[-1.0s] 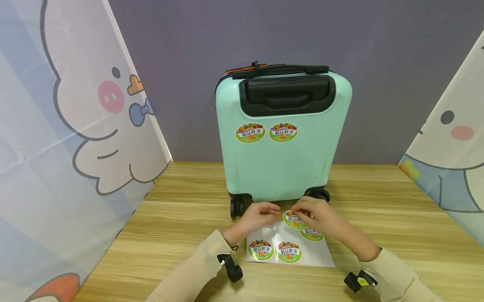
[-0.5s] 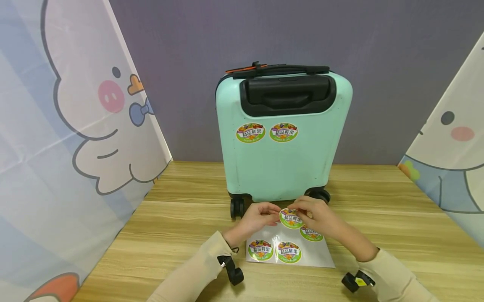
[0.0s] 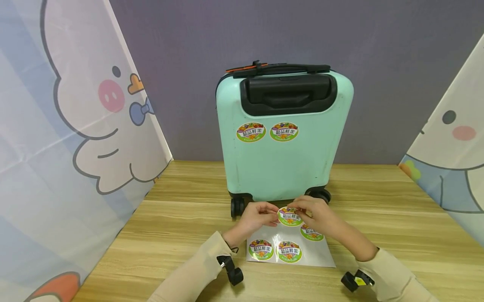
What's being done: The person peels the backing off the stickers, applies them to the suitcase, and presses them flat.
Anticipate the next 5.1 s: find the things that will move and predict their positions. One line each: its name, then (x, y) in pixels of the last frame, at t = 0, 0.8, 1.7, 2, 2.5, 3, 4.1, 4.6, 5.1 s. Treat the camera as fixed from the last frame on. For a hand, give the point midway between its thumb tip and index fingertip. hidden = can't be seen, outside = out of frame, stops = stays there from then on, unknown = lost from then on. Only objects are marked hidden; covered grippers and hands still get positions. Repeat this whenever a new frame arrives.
oval fruit sticker: (290, 216) (291, 211) (293, 200) (294, 193) (296, 185) (299, 177) (305, 162) (308, 157) (311, 151)
left hand: (280, 218) (280, 213) (283, 202) (285, 197) (287, 190) (288, 182) (294, 171) (297, 167) (300, 161)
right hand: (294, 214) (294, 207) (298, 195) (299, 188) (304, 180) (304, 171) (313, 154) (316, 148) (325, 140)

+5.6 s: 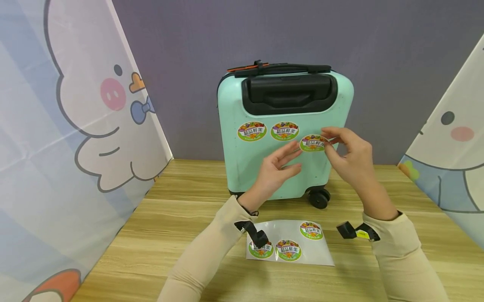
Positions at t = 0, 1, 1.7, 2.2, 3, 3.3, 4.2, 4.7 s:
oval fruit sticker: (314, 143) (319, 135) stops
left hand: (301, 154) (308, 149) (312, 147) (313, 147) (310, 145) stops
right hand: (330, 136) (337, 131) (338, 130) (336, 130) (334, 132) (335, 133) (336, 132) (329, 130)

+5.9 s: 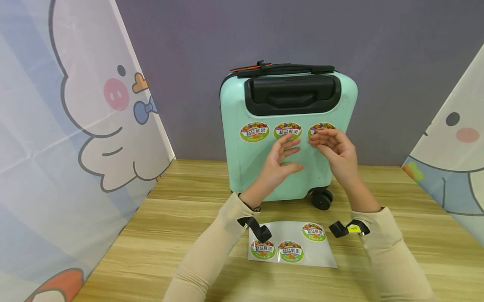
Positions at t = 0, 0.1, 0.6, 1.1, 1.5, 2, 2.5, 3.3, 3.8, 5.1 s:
left hand: (300, 149) (300, 149) (299, 151) (296, 156) (292, 165) (290, 175) (293, 191) (299, 209) (302, 216) (303, 223)
right hand: (321, 138) (324, 138) (344, 129) (341, 128) (334, 134) (325, 151) (321, 172) (322, 201) (320, 217) (314, 231)

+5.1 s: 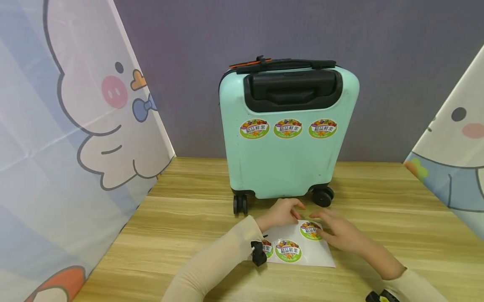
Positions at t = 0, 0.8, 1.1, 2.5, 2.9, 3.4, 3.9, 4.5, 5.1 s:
oval fruit sticker: (312, 231) (305, 224) (304, 223) (298, 219) (295, 217) (295, 216) (297, 219) stops
white sticker backing sheet: (289, 242) (281, 233) (278, 232) (276, 230) (274, 229) stops
left hand: (303, 220) (297, 209) (296, 209) (295, 205) (294, 206) (294, 205) (292, 203) (290, 202) (289, 201)
right hand: (315, 229) (307, 228) (303, 227) (294, 220) (294, 220) (293, 217) (296, 220) (301, 224) (306, 224)

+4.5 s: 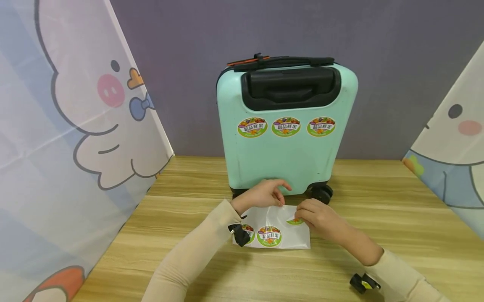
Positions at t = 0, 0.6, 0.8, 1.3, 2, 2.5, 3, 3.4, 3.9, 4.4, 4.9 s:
oval fruit sticker: (296, 220) (296, 218) (298, 218) (304, 220) (306, 217) (306, 219) (302, 217) (298, 214) (295, 213) (293, 213) (290, 210)
white sticker backing sheet: (271, 226) (271, 225) (271, 224) (272, 224) (271, 227) (274, 229) (274, 234) (274, 238) stops
left hand: (289, 201) (288, 199) (288, 199) (288, 199) (289, 202) (287, 204) (284, 206) (285, 213) (287, 218) (284, 219) (281, 216)
right hand: (299, 222) (305, 223) (307, 223) (310, 227) (311, 223) (306, 219) (304, 215) (301, 211) (299, 209) (295, 208) (290, 204)

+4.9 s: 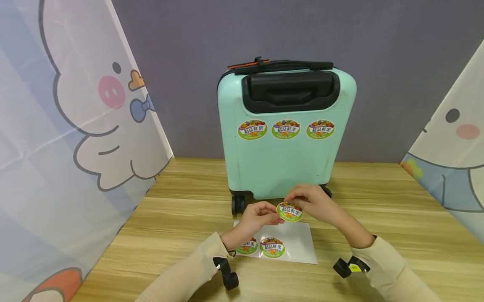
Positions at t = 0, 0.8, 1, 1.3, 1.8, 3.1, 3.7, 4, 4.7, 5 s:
oval fruit sticker: (290, 211) (280, 202) (277, 199) (272, 194) (265, 186) (254, 164) (253, 157) (252, 155) stops
left hand: (280, 218) (270, 208) (267, 205) (261, 201) (254, 195) (245, 176) (245, 169) (244, 167) stops
right hand: (290, 206) (278, 194) (275, 191) (271, 185) (268, 176) (262, 157) (263, 150) (264, 148) (262, 149) (260, 152)

